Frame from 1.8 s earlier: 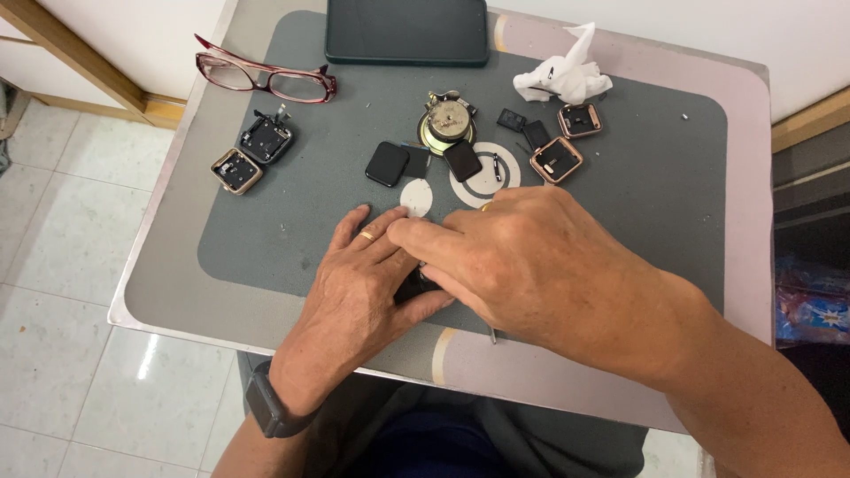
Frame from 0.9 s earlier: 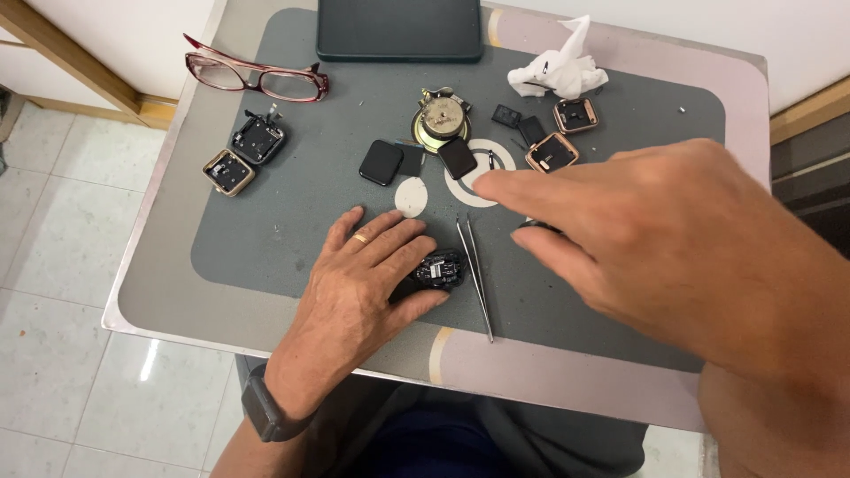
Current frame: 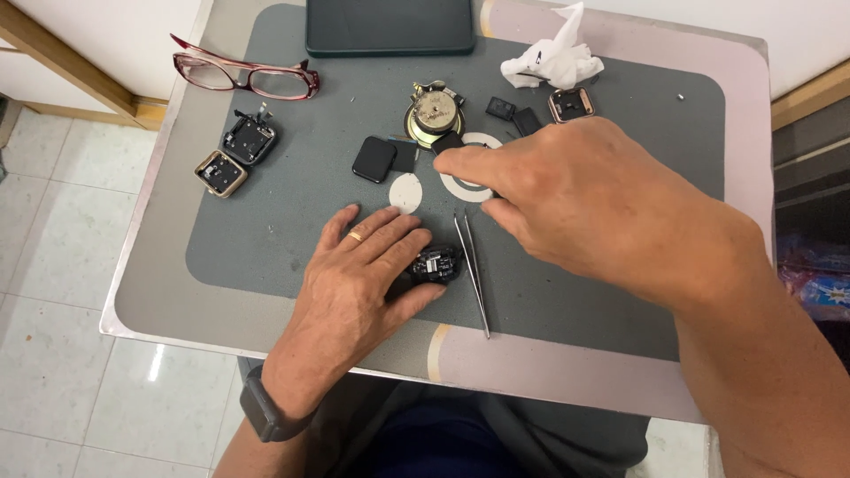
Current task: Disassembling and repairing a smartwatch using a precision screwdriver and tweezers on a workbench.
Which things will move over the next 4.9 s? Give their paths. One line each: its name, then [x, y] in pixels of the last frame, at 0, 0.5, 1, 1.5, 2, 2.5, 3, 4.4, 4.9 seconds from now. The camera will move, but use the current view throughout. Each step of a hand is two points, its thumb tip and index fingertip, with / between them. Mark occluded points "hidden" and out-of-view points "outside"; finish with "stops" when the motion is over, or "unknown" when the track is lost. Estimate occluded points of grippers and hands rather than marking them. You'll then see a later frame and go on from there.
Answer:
black precision screwdriver: [511, 230] [503, 236] [489, 246] [464, 250] [439, 253] [497, 185] [560, 112] [519, 115] [521, 114]
left hand: [443, 285]/[426, 235] [448, 285]/[429, 234] [449, 286]/[425, 235] [449, 286]/[425, 235] [448, 284]/[429, 231] [449, 285]/[424, 240] [449, 294]/[430, 245] [416, 283]/[404, 205] [442, 124]/[440, 108]
right hand: [506, 188]/[486, 191] [471, 226]/[464, 181] [467, 236]/[455, 202] [461, 246]/[432, 221] [434, 255]/[429, 220] [472, 259]/[442, 237] [571, 99]/[620, 24] [523, 113]/[541, 57] [525, 108]/[546, 55]

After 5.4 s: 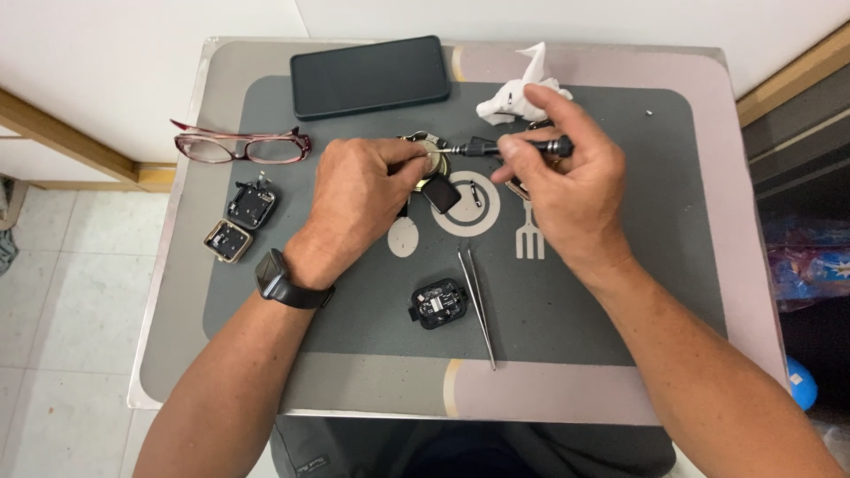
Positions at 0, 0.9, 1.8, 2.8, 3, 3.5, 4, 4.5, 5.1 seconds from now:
black precision screwdriver: [505, 147] [509, 147] [520, 145] [514, 150] [514, 155] [513, 157] [513, 167] [530, 175] [467, 298]
left hand: [421, 160]/[430, 163] [412, 159]/[423, 165] [393, 139]/[396, 141] [424, 167]/[429, 157] [425, 171]/[426, 158] [425, 171]/[427, 160] [424, 170]/[419, 181] [393, 252]/[384, 258] [438, 318]/[424, 278]
right hand: [506, 141]/[522, 93] [513, 140]/[527, 94] [527, 132]/[542, 87] [527, 139]/[538, 93] [525, 142]/[538, 94] [519, 145]/[533, 98] [511, 160]/[535, 97] [521, 162]/[549, 97] [505, 307]/[477, 283]

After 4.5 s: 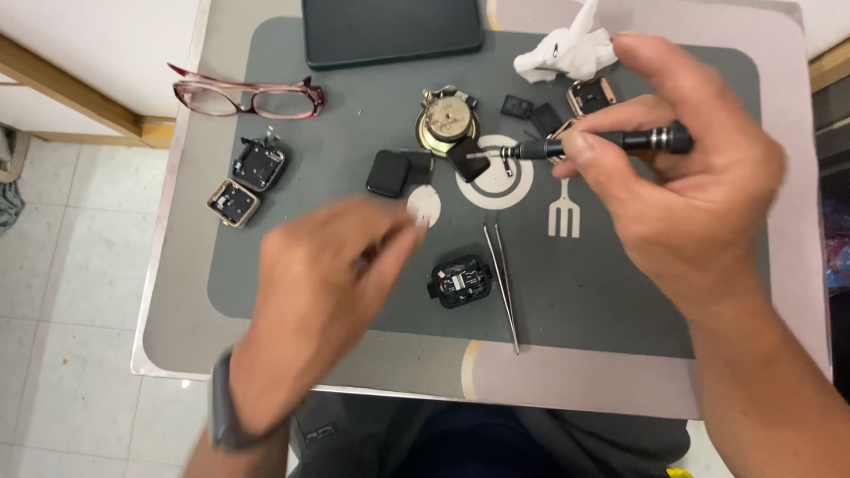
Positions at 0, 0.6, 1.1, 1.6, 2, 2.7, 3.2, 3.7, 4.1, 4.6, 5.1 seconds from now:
black precision screwdriver: [584, 145] [502, 286] hidden hidden hidden hidden hidden hidden hidden hidden hidden
left hand: [416, 228]/[406, 234] [459, 300]/[447, 257] [458, 304]/[450, 259] [460, 305]/[447, 258] [459, 305]/[446, 257] [459, 306]/[446, 258] [458, 303]/[447, 259] [458, 304]/[444, 259] [455, 297]/[447, 256] [457, 301]/[448, 255] [460, 297]/[447, 249]
right hand: [574, 129]/[622, 47] [544, 298]/[516, 270] [510, 289]/[480, 283] [497, 285]/[465, 278] [499, 284]/[464, 280] [475, 280]/[456, 276] [504, 284]/[456, 276] [485, 270]/[455, 257] [495, 301]/[450, 300] [482, 303]/[453, 285] [489, 280]/[460, 274]

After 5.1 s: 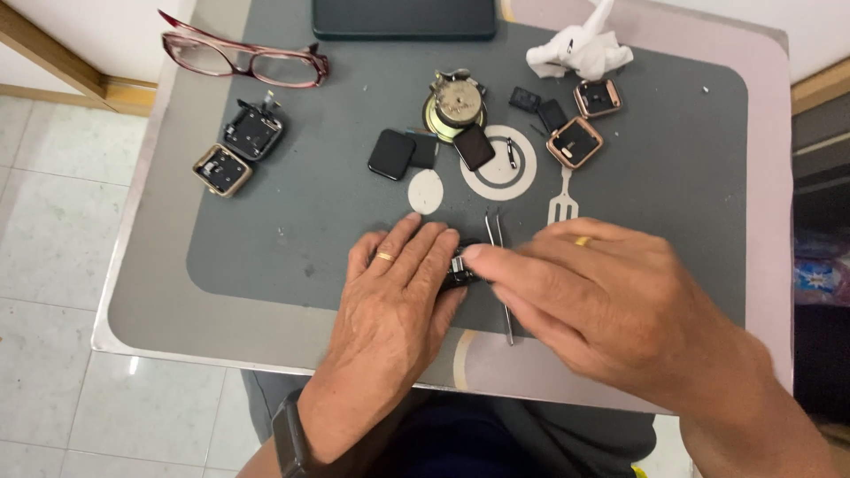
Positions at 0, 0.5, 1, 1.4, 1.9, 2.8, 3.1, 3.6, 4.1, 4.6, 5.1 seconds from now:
right hand: [506, 264]/[483, 254] [493, 279]/[487, 261] [510, 284]/[476, 280] [513, 272]/[504, 242] [518, 283]/[495, 263] [529, 291]/[481, 286] [527, 298]/[490, 286] [506, 284]/[505, 262] [524, 286]/[504, 278] [509, 274]/[519, 276] [524, 267]/[483, 257]

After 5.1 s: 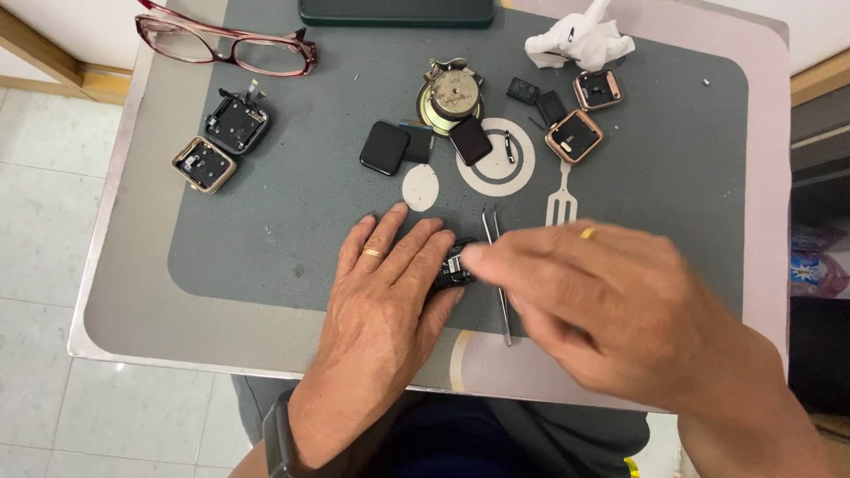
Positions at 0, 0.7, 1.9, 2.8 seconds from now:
right hand: [522, 266]/[480, 257] [516, 307]/[488, 278] [518, 306]/[485, 284] [522, 284]/[508, 278]

